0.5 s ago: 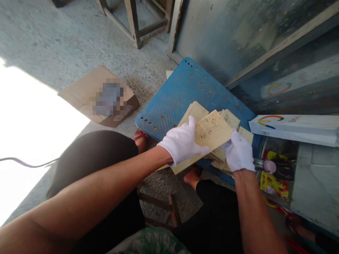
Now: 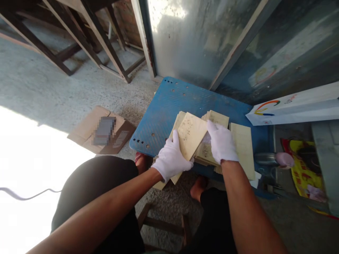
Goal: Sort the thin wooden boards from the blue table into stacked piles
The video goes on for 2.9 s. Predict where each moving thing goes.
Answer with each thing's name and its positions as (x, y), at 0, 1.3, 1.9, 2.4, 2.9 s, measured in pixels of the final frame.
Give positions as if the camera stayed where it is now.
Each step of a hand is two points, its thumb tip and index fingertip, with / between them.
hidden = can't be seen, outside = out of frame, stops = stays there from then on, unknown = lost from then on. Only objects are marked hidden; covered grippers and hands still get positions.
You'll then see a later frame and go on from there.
thin wooden board with dark speckles: (187, 143) (189, 131) (191, 132) (191, 137) (191, 137)
left hand: (193, 161)/(175, 130) (192, 139)/(174, 121) (195, 137)/(175, 122) unknown
right hand: (209, 122)/(207, 128) (237, 113)/(229, 119) (237, 111)/(227, 120) (238, 116)/(234, 127) (227, 119)/(223, 130)

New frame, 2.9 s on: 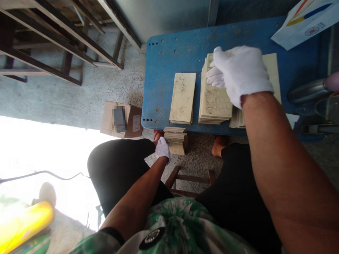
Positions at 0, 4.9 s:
right hand: (214, 49)/(211, 69) (212, 53)/(198, 72)

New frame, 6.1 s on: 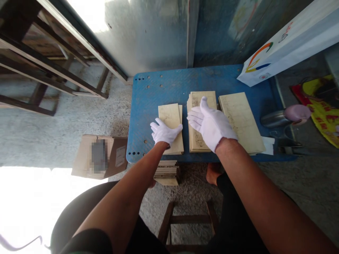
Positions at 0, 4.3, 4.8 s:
left hand: (179, 126)/(158, 119) (172, 201)/(176, 199) (171, 195)/(171, 199)

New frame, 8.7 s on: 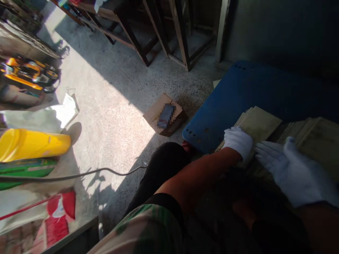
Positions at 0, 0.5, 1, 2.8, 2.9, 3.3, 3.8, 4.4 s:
thin pale wooden board: hidden hidden hidden hidden (210, 182) (216, 190) (221, 196) (255, 190)
left hand: (241, 134)/(239, 132) (261, 141)/(237, 114) (259, 146)/(243, 119) unknown

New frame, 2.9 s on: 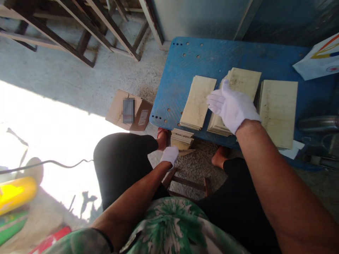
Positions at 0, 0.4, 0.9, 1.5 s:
thin pale wooden board: (183, 152) (190, 155) (195, 158) (198, 137)
left hand: (177, 152)/(176, 150) (185, 157)/(186, 156) (191, 161)/(194, 159) (199, 119)/(201, 120)
right hand: (225, 76)/(210, 90) (226, 79)/(212, 90) (228, 74)/(212, 92) (236, 72)/(221, 88)

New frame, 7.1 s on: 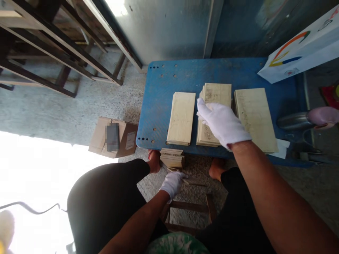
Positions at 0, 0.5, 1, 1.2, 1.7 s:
thin pale wooden board: (189, 182) (189, 178) (170, 135) (173, 122) (180, 117)
left hand: (182, 182)/(187, 178) (188, 171)/(189, 173) (166, 118)/(168, 124) (169, 102)/(171, 106) (178, 99)/(179, 101)
right hand: (197, 98)/(197, 114) (223, 88)/(213, 102) (227, 84)/(215, 101) (226, 84)/(215, 100) (223, 86)/(214, 97)

